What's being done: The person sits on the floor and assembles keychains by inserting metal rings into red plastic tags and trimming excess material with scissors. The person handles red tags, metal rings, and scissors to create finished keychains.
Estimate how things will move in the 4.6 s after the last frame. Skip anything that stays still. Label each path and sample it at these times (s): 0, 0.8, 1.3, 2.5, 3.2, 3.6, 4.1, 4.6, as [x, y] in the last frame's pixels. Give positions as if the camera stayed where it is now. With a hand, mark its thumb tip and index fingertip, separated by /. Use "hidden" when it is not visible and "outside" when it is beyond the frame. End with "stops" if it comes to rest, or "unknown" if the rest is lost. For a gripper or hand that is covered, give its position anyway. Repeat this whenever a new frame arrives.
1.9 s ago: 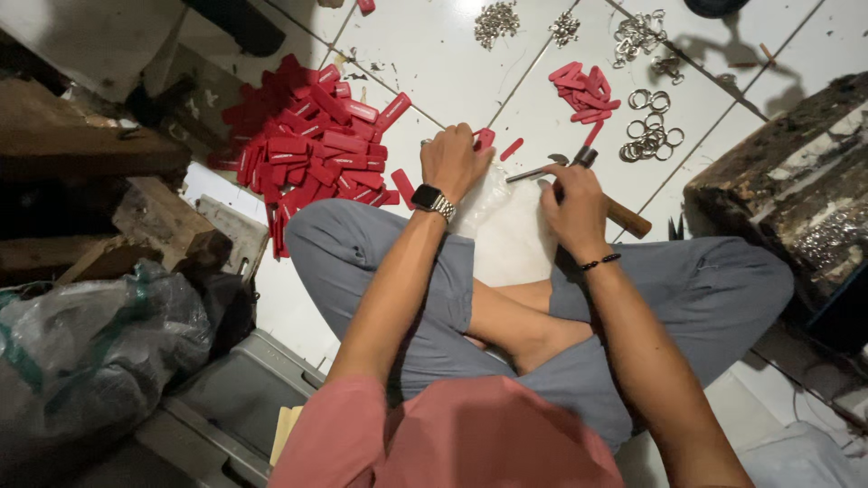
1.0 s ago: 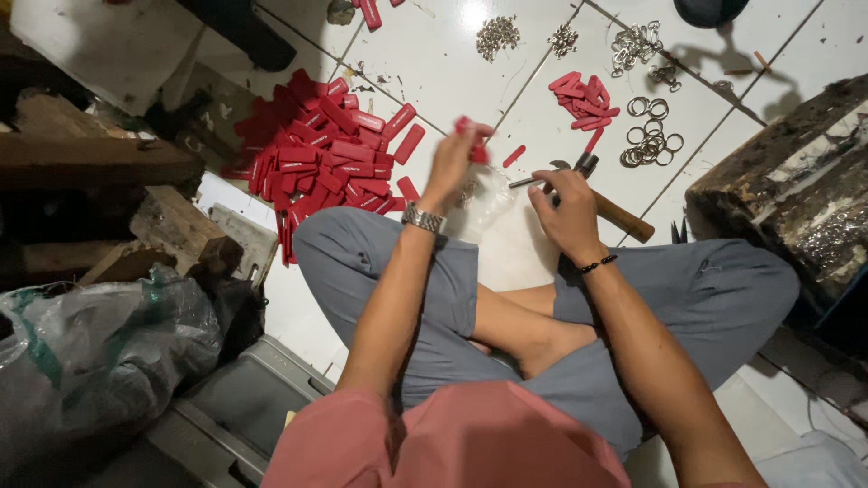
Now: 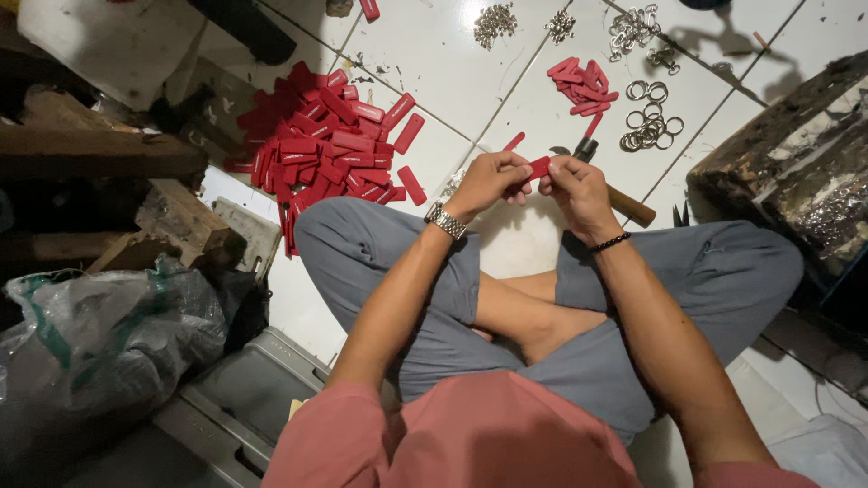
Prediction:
red plastic tag: [533, 169] [481, 130] [495, 128] [503, 143] stops
thin red strap: [514, 141] [511, 142] [527, 141] [546, 148] [534, 141] stops
left hand: [530, 171]/[532, 170] [482, 124]/[487, 129] [519, 139]/[514, 122] [521, 150]/[519, 153] [531, 145]/[531, 139] stops
right hand: [551, 162]/[547, 169] [530, 146]/[524, 133] [535, 145]/[538, 141] [562, 142]/[568, 136] [540, 141]/[532, 147] [537, 138]/[535, 142] [534, 144]/[532, 143] [532, 143]/[532, 141]

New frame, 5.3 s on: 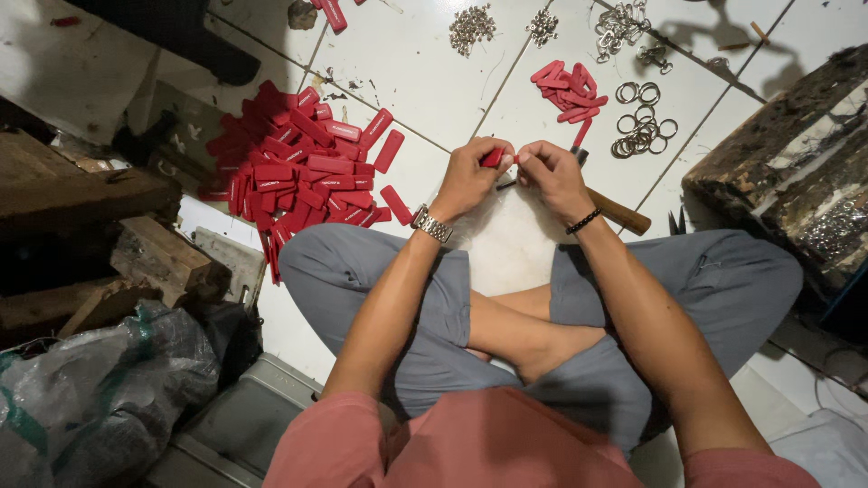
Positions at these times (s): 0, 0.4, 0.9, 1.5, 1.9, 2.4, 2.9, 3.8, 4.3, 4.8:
left hand: [514, 160]/[515, 153] [515, 157]/[516, 153] [514, 163]/[512, 161] [512, 157]/[512, 154] [515, 158]/[513, 155] [512, 151]/[510, 151] [517, 159]/[515, 160] [508, 144]/[510, 142] [514, 156]/[514, 153] [513, 151]/[511, 149]
right hand: [520, 156]/[516, 160] [520, 155]/[518, 156] [516, 160]/[517, 163] [516, 161]/[514, 165] [521, 159]/[515, 170] [519, 153]/[520, 155] [524, 160]/[527, 164] [526, 156]/[521, 156] [524, 155]/[520, 157] [524, 150]/[525, 142]

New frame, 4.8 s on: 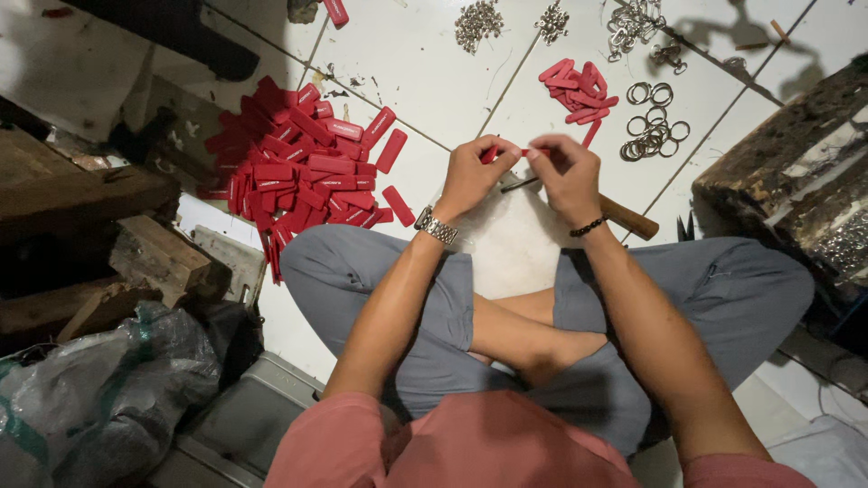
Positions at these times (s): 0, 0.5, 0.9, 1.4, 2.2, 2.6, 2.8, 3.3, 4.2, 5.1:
right hand: [530, 152]/[531, 144] [530, 153]/[528, 158] [529, 152]/[525, 155] [526, 158]/[523, 157] [528, 157]/[522, 152] [525, 156]/[523, 155] [527, 160]/[526, 163] [543, 156]/[543, 168] [523, 155]/[530, 160] [528, 156]/[530, 157]

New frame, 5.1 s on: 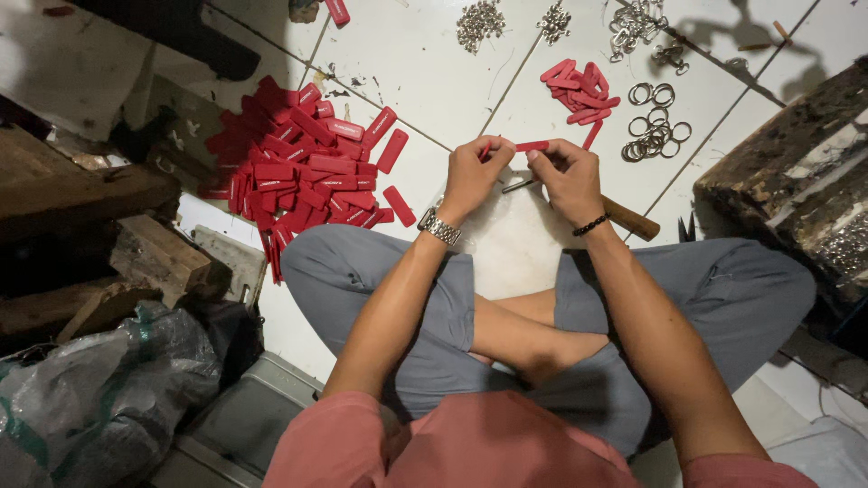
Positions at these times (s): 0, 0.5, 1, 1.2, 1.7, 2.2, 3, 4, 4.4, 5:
red plastic tag: [487, 155] [490, 156] [491, 155] [494, 155] [493, 159] [509, 174] [492, 159] [489, 156] [489, 160] [517, 157]
left hand: [512, 149]/[513, 149] [520, 159]/[523, 163] [519, 157]/[520, 162] [517, 161]/[521, 173] [522, 157]/[525, 152] [522, 164]/[520, 162] [521, 154]/[525, 157] [522, 164]/[521, 167] [497, 133]/[513, 139] [513, 148]/[522, 150]
right hand: [530, 156]/[532, 157] [553, 152]/[551, 158] [533, 153]/[532, 145] [533, 153]/[528, 149] [538, 153]/[539, 157] [527, 163]/[533, 166] [534, 156]/[532, 160] [530, 157]/[529, 161] [538, 160]/[540, 160] [544, 151]/[550, 146]

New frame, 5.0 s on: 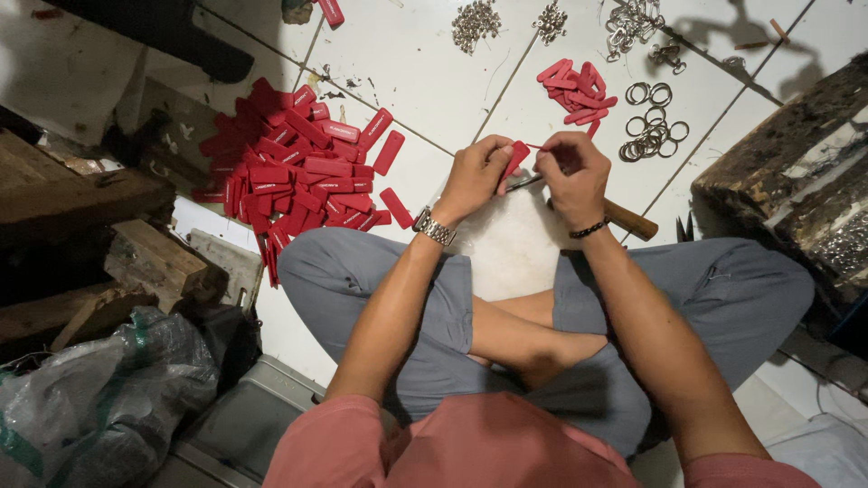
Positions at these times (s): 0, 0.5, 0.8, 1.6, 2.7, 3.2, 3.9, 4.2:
left hand: [510, 149]/[519, 151] [502, 142]/[520, 145] [508, 149]/[523, 151] [512, 159]/[525, 146] [509, 146]/[525, 144] [508, 147]/[512, 172] [511, 155]/[521, 154] [509, 159]/[526, 152]
right hand: [541, 152]/[547, 147] [520, 161]/[519, 156] [518, 156]/[533, 143] [552, 137]/[551, 139] [538, 147]/[536, 143] [534, 148]/[533, 144] [536, 147]/[537, 146] [528, 149]/[531, 150]

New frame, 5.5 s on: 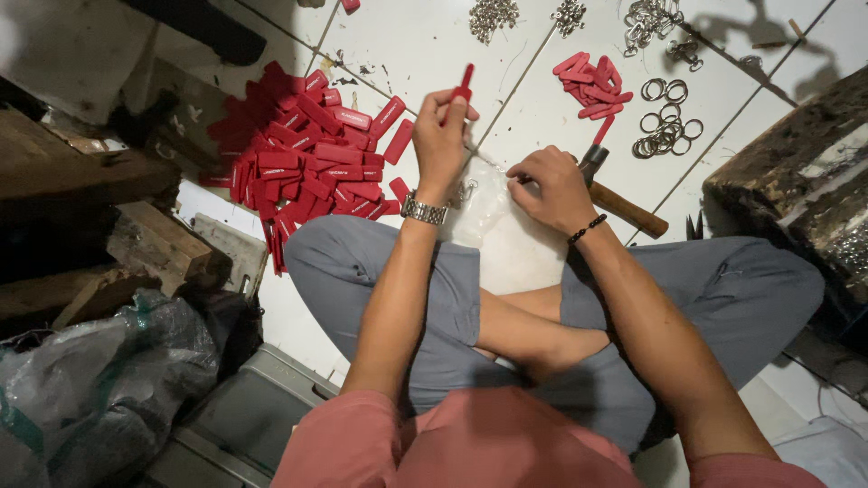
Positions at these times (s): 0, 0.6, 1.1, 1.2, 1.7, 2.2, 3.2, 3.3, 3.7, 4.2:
red plastic tag: [457, 100] [480, 114] [470, 110] [470, 108] [511, 117] [535, 149] [526, 145] [521, 143] [514, 140] [527, 151]
thin red strap: [468, 76] [498, 92] [481, 85] [481, 83] [526, 97] [557, 135] [550, 129] [544, 126] [536, 123] [551, 138]
small metal rivet: hidden hidden [515, 24] [513, 23] [533, 89] [553, 154] [556, 149] [546, 151] [538, 148] hidden
left hand: [458, 101]/[463, 93] [483, 112]/[486, 112] [472, 106]/[475, 108] [472, 105]/[475, 106] [510, 118]/[515, 115] [538, 150]/[543, 147] [534, 148]/[537, 144] [527, 142]/[530, 139] [520, 141]/[523, 137] [533, 152]/[536, 147]
right hand: [509, 181]/[510, 177] [565, 97]/[557, 100] [513, 28]/[517, 22] [512, 25]/[514, 28] [558, 94]/[565, 98] [558, 155]/[561, 146] [561, 155]/[558, 148] [552, 155]/[550, 151] [545, 152]/[541, 148] [561, 138]/[564, 121]

